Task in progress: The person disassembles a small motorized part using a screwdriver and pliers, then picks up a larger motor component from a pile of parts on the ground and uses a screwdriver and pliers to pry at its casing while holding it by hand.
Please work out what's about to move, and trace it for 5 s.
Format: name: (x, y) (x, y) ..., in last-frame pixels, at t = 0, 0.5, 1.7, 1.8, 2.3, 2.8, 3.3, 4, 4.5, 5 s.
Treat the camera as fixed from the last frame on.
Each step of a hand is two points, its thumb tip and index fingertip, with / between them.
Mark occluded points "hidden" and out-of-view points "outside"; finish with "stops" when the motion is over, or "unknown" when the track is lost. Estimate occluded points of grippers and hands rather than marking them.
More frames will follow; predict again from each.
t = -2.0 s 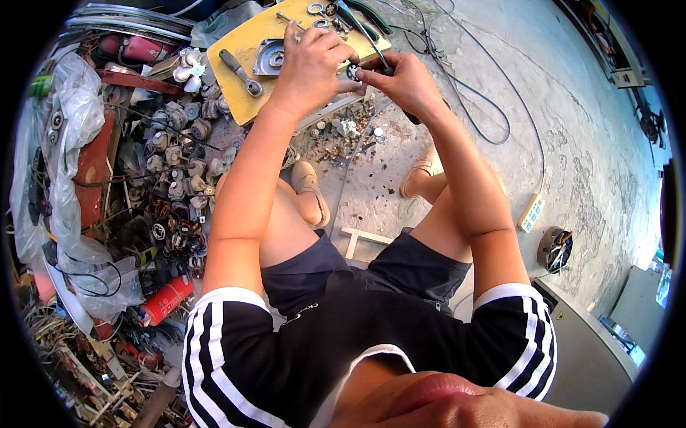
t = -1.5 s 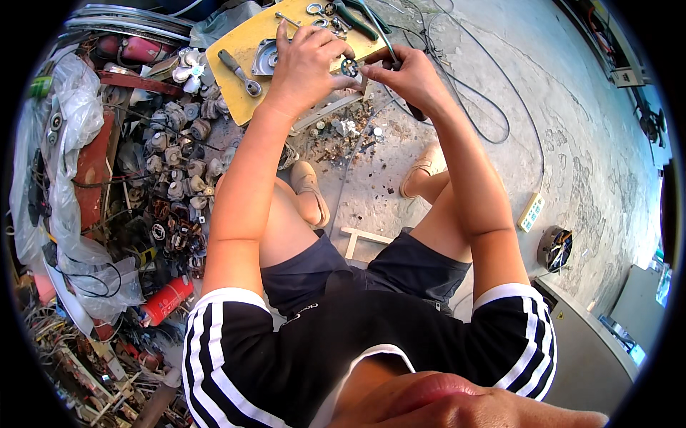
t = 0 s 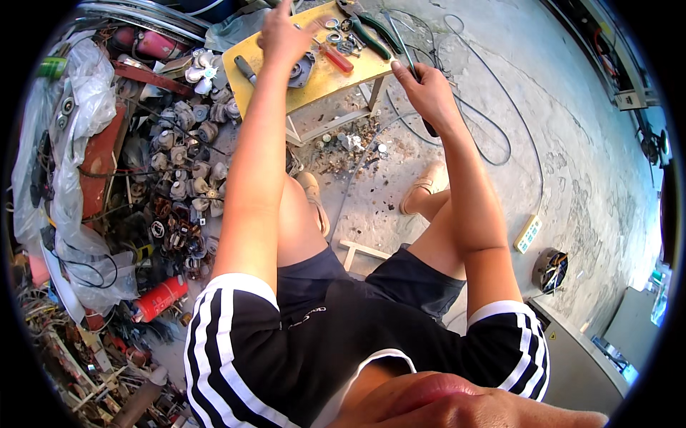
black-handled long screwdriver: (414, 73) (426, 78) (379, 35) (371, 37) (364, 35) (362, 36) (373, 39) (381, 35) stops
metal motor end cover: (299, 70) (291, 69) (206, 46) (204, 43) (217, 35) (208, 38) (213, 52) (214, 42) (212, 43) (202, 51)
left hand: (329, 21)/(303, 3) (315, 83)/(264, 58) (238, 13)/(292, 6) (231, 14)/(290, 4) (225, 18)/(264, 1) (229, 15)/outside (252, 13)/(312, 15) (241, 12)/(280, 1) (248, 10)/(292, 1) (252, 7)/(300, 2)
right hand: (390, 73)/(404, 81) (424, 57)/(414, 63) (417, 31)/(414, 31) (408, 32)/(406, 32) (401, 30)/(399, 35) (398, 35)/(397, 38) (407, 46)/(404, 33) (420, 32)/(412, 34) stops

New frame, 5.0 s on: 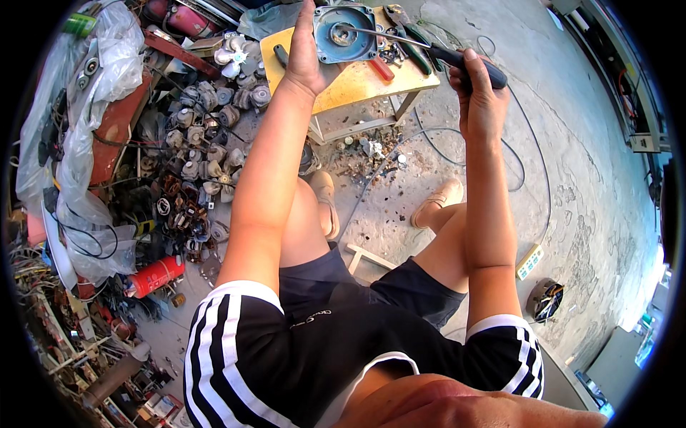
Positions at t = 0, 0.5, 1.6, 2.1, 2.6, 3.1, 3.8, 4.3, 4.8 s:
black-handled long screwdriver: (433, 50) (429, 56) (425, 65) (422, 67) (427, 66) (427, 65) (429, 66) (467, 74) (508, 92)
metal motor end cover: (344, 34) (342, 37) (346, 42) (340, 31) (336, 27) (335, 26) (341, 29) (350, 38) (366, 68)
left hand: outside/(354, 3) outside/(357, 7) (332, 7)/(366, 20) (308, 9)/(341, 2) (299, 4)/outside (294, 7)/outside (301, 3)/outside (320, 9)/(357, 8) (351, 35)/(377, 36)
right hand: (470, 54)/(463, 54) (465, 57)/(459, 57) (449, 78)/(454, 66) (440, 80)/(451, 74) (449, 78)/(455, 73) (445, 79)/(455, 71) (457, 78)/(459, 70) (505, 78)/(497, 77) (547, 86)/(537, 86)

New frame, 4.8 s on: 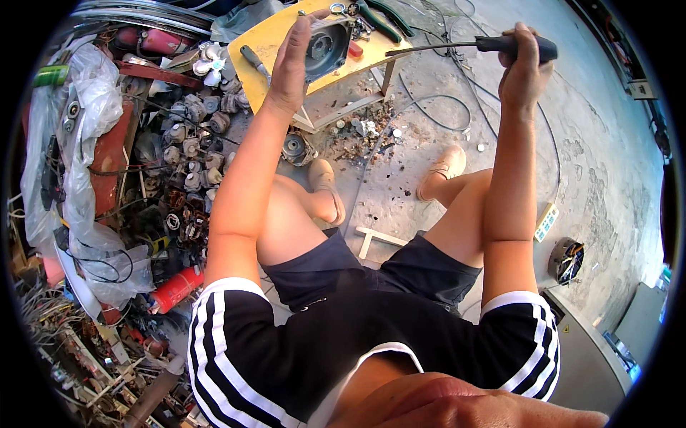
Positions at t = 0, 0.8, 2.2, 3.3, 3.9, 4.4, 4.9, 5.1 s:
black-handled long screwdriver: (480, 43) (427, 41) (450, 66) (451, 101) (437, 96) (484, 48) (334, 24) (320, 37)
metal motor end cover: (324, 49) (341, 52) (245, 82) (291, 138) (295, 135) (284, 142) (290, 146) (290, 146)
left hand: (297, 21)/(330, 16) (310, 18)/(353, 23) (291, 52)/(247, 10) (287, 136)/(294, 135) (304, 137)/(296, 140) (294, 140)/(290, 137) (276, 191)/(285, 189) (279, 216)/(289, 216)
right hand: (521, 29)/(511, 31) (474, 25)/(460, 29) (448, 33)/(461, 43) (454, 79)/(468, 82) (439, 72)/(456, 76) (510, 63)/(498, 60) (352, 30)/(361, 15) (333, 48)/(340, 28)

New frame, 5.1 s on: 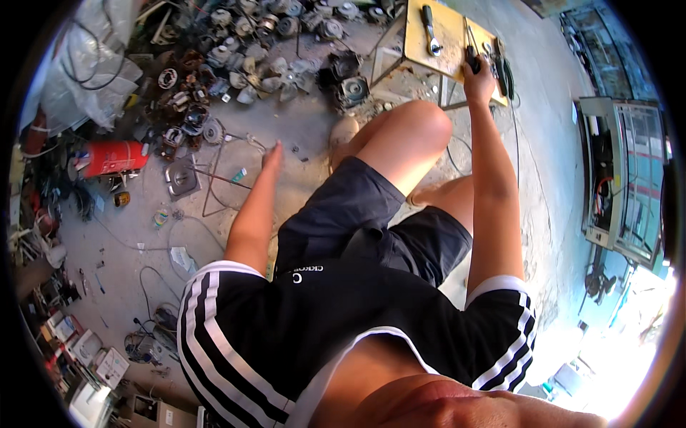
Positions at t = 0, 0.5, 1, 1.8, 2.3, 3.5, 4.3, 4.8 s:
black-handled long screwdriver: (471, 52) (460, 22) stops
small metal retaining ring: hidden hidden hidden hidden (485, 60) (484, 47) (485, 50) (461, 40)
left hand: (278, 142)/(283, 149) (283, 142)/(283, 139) (183, 77)/(169, 68) outside (441, 41)/(448, 31) (459, 67)/(459, 55) (481, 47)/(474, 38) (460, 25)/(467, 36)
right hand: (465, 63)/(477, 58) (413, 130)/(419, 139) (392, 142)/(401, 133) (481, 101)/(486, 103) (474, 82)/(479, 85) (478, 44)/(490, 45) (475, 52)/(480, 52) (486, 58)/(488, 54)

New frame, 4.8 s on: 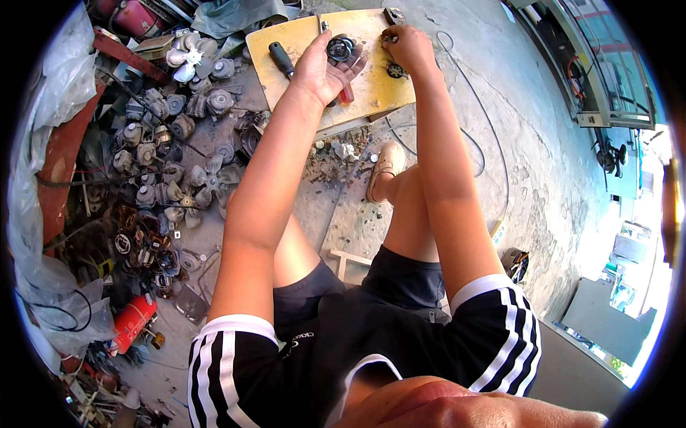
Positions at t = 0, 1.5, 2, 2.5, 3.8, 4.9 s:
small metal retaining ring: (341, 49) (358, 60) (358, 60) (361, 60) (361, 58) (355, 52)
bunch of small bolts: (396, 70) (400, 64) (400, 59) (401, 63) (395, 60) (358, 53)
left hand: (327, 32)/(345, 40) (340, 43)/(368, 46) (342, 44)/(368, 47) (343, 43)/(367, 46) (343, 43)/(368, 46) (331, 35)/(354, 33)
right hand: (386, 41)/(386, 33) (391, 74)/(408, 61) (394, 71)/(407, 54) (396, 71)/(406, 55) (385, 66)/(399, 61) (388, 75)/(393, 61)

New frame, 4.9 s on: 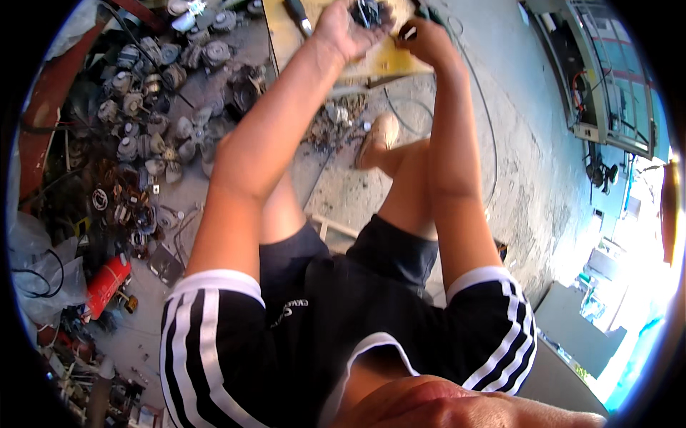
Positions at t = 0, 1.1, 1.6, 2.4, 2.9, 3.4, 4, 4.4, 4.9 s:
small metal retaining ring: (367, 13) hidden hidden (204, 32) (221, 35) (215, 27) (160, 56) (113, 95) (111, 108)
bunch of small bolts: (372, 13) hidden hidden (202, 43) (219, 45) (214, 38) (157, 61) (111, 101) (110, 115)
left hand: outside outside outside (194, 25)/(216, 14) (209, 26)/(235, 18) (210, 16)/(235, 8) (154, 43)/(173, 40) (105, 85)/(122, 77) (99, 93)/(118, 84)
right hand: (396, 42)/(402, 29) (455, 8)/(456, 6) (433, 66)/(434, 72) (367, 139)/(371, 137) (363, 140)/(368, 138) (377, 129)/(378, 131) (462, 154)/(460, 148) (435, 160)/(436, 159) (426, 150)/(429, 153)

